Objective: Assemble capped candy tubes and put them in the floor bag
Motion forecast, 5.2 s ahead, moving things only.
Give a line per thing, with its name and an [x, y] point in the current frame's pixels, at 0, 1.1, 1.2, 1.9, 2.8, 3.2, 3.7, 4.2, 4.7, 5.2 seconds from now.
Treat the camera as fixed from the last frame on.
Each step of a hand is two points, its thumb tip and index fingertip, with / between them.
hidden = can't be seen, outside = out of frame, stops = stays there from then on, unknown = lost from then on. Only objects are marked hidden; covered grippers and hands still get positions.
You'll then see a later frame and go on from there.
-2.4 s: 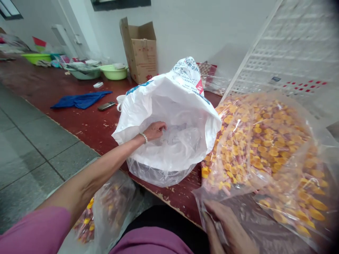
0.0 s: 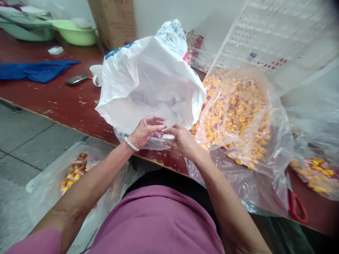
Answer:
bunch of clear plastic tubes: [158, 130] [169, 140] [171, 142] [183, 160] [186, 167] [189, 162] [192, 168] [193, 168] [192, 167] [196, 173]
yellow-capped candy stick: hidden hidden hidden [215, 156] [197, 168] [196, 162] [201, 168] [203, 168] [201, 166] [205, 174]
yellow-capped candy stick: hidden hidden hidden hidden [243, 167] [243, 167] [227, 164] [204, 174] [201, 170] [207, 179]
yellow-capped candy stick: hidden hidden hidden hidden hidden hidden hidden [253, 172] [246, 168] [227, 173]
left hand: [167, 127]/[165, 121] [180, 150]/[177, 138] [183, 153]/[179, 140] [193, 172]/[192, 159] [190, 181]/[197, 170] [197, 177]/[198, 165] [197, 181]/[201, 170] [196, 183]/[201, 173] [196, 179]/[200, 168] [196, 185]/[204, 176]
right hand: [167, 141]/[164, 133] [216, 155]/[214, 152] [208, 153]/[208, 148] [215, 158]/[216, 154] [203, 184]/[201, 168] [212, 169]/[211, 157] [223, 162]/[223, 160] [196, 189]/[202, 171] [237, 164]/[239, 162] [224, 173]/[219, 169]

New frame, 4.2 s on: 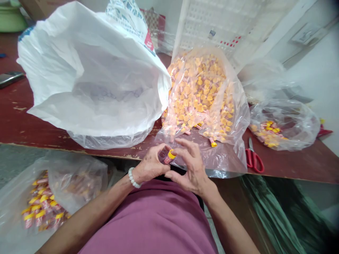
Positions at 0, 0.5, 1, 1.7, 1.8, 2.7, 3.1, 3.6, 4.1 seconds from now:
bunch of clear plastic tubes: [165, 155] [164, 153] [170, 159] [170, 162] [170, 161] [165, 156] [167, 158] [164, 157] [156, 167]
yellow-capped candy stick: [170, 157] [169, 154] [175, 161] [176, 164] [175, 163] [168, 157] hidden hidden hidden
yellow-capped candy stick: [213, 143] [213, 142] [188, 150] [172, 156] [172, 155] [166, 150] hidden hidden hidden
yellow-capped candy stick: hidden hidden hidden hidden hidden [190, 136] [171, 156] [165, 152] hidden
left hand: [169, 168]/[172, 157] [169, 164]/[172, 153] [170, 169]/[177, 159] [174, 172]/[180, 161] [173, 171]/[178, 160] [167, 166]/[170, 158] [171, 170]/[174, 161] [166, 169]/[173, 157] [166, 176]/[169, 168]
right hand: [166, 174]/[171, 155] [207, 141]/[210, 138] [191, 151]/[187, 149] [186, 176]/[172, 157] [185, 173]/[171, 156] [187, 137]/[186, 136] [172, 159]/[174, 153] [156, 179]/[161, 157] [153, 174]/[155, 153]

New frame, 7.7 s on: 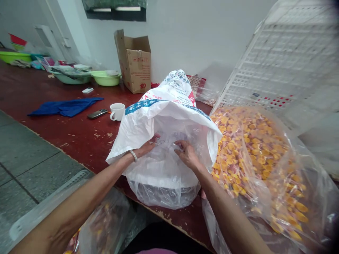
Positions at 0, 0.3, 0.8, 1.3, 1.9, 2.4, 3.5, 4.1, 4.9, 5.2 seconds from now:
bunch of clear plastic tubes: hidden [157, 147] [162, 157] [154, 167] [164, 204] [139, 184] [171, 191] [185, 202] [213, 235] [214, 235]
yellow-capped candy stick: hidden hidden hidden hidden hidden hidden hidden hidden [259, 228] [267, 241]
left hand: [160, 142]/[161, 139] [158, 153]/[162, 146] [170, 158]/[169, 154] [167, 169]/[171, 163] [173, 189]/[180, 192] [140, 185]/[149, 173] [185, 213]/[181, 179] [202, 220]/[194, 191] outside/[227, 234] outside/[227, 234]
right hand: [175, 150]/[175, 144] [168, 151]/[169, 143] [166, 162]/[169, 153] [177, 180]/[175, 173] [177, 194]/[170, 186] [158, 158]/[155, 154] [180, 199]/[177, 187] [268, 223]/[263, 211] [252, 222]/[254, 212] [255, 228]/[251, 225]

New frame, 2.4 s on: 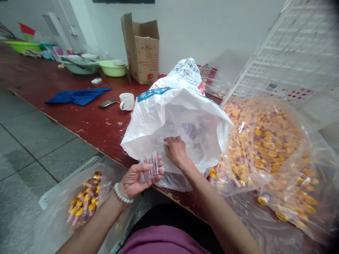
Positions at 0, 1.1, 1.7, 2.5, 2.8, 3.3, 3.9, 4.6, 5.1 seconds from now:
bunch of clear plastic tubes: [152, 167] [183, 174] [196, 184] [221, 215] [221, 215] [224, 221] [218, 211] [227, 220] [223, 215]
yellow-capped candy stick: hidden hidden hidden [265, 214] [273, 225] [251, 228] [227, 210] [233, 213] [237, 216]
yellow-capped candy stick: hidden hidden hidden hidden hidden hidden [256, 198] [248, 231] [230, 219]
left hand: [154, 167]/[161, 157] [197, 192]/[192, 164] [212, 200]/[204, 175] [227, 231]/[234, 215] [228, 231]/[234, 214] [232, 241]/[238, 222] [231, 235]/[228, 211] [231, 237]/[238, 220] [227, 234]/[233, 216]
right hand: [167, 145]/[165, 142] [191, 181]/[189, 171] [274, 210]/[270, 199] [258, 208]/[260, 200] [262, 213]/[257, 210] [261, 233]/[263, 214] [254, 202]/[254, 195] [256, 235]/[250, 224] [253, 221]/[245, 211]

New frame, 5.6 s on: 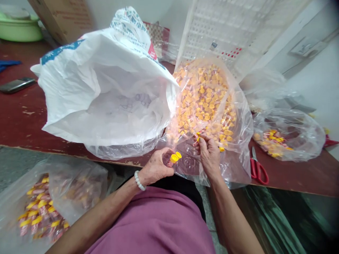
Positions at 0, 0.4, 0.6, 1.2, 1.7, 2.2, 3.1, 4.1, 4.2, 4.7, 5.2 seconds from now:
bunch of clear plastic tubes: [169, 159] [174, 165] [174, 168] [176, 167] [176, 169] [175, 166] [168, 164] [171, 160] [171, 160] [174, 162] [171, 163]
yellow-capped candy stick: [179, 155] [184, 163] [185, 166] [186, 167] [186, 165] [186, 164] hidden hidden hidden hidden hidden
yellow-capped candy stick: [174, 159] [179, 168] [179, 169] [181, 170] [181, 173] [181, 167] hidden hidden hidden hidden hidden
yellow-capped candy stick: [198, 138] [185, 155] [186, 159] [190, 150] [181, 162] [178, 159] hidden hidden hidden hidden hidden
yellow-capped candy stick: hidden hidden hidden hidden hidden hidden hidden [194, 142] [195, 142] [183, 155] [171, 160]
left hand: [173, 171]/[178, 157] [174, 178]/[182, 167] [177, 180]/[186, 167] [174, 179]/[185, 168] [174, 180]/[183, 169] [175, 179]/[180, 168] [177, 178]/[179, 167] [179, 173]/[178, 161] [178, 173]/[178, 161] [179, 172]/[182, 161] [178, 177]/[181, 166]
right hand: [199, 140]/[197, 136] [192, 154]/[188, 149] [187, 161]/[182, 156] [188, 154]/[185, 146] [187, 165]/[180, 151] [193, 168]/[181, 156] [168, 180]/[169, 159] [195, 145]/[195, 140] [197, 144]/[198, 141] [181, 158]/[184, 149] [166, 176]/[169, 159]

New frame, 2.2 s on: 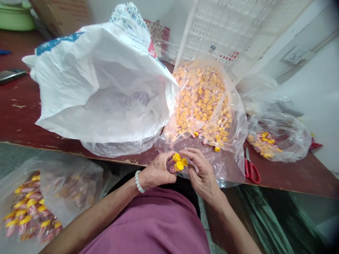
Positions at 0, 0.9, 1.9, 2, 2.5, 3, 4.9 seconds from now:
bunch of clear plastic tubes: [174, 164] [167, 162] [169, 158] [170, 159] [173, 161] [170, 161] outside
yellow-capped candy stick: hidden hidden [192, 142] [194, 142] [182, 154] [170, 158] hidden
left hand: [173, 177]/[178, 166] [175, 176]/[177, 165] [177, 171]/[177, 160] [176, 171]/[177, 160] [178, 171]/[180, 160] [176, 175]/[179, 165] [2, 186]/outside
right hand: [191, 167]/[180, 155] [166, 178]/[168, 157] [193, 145]/[193, 140] [195, 144]/[196, 140] [180, 157]/[183, 148] [165, 174]/[168, 157] [170, 157]/[172, 147]

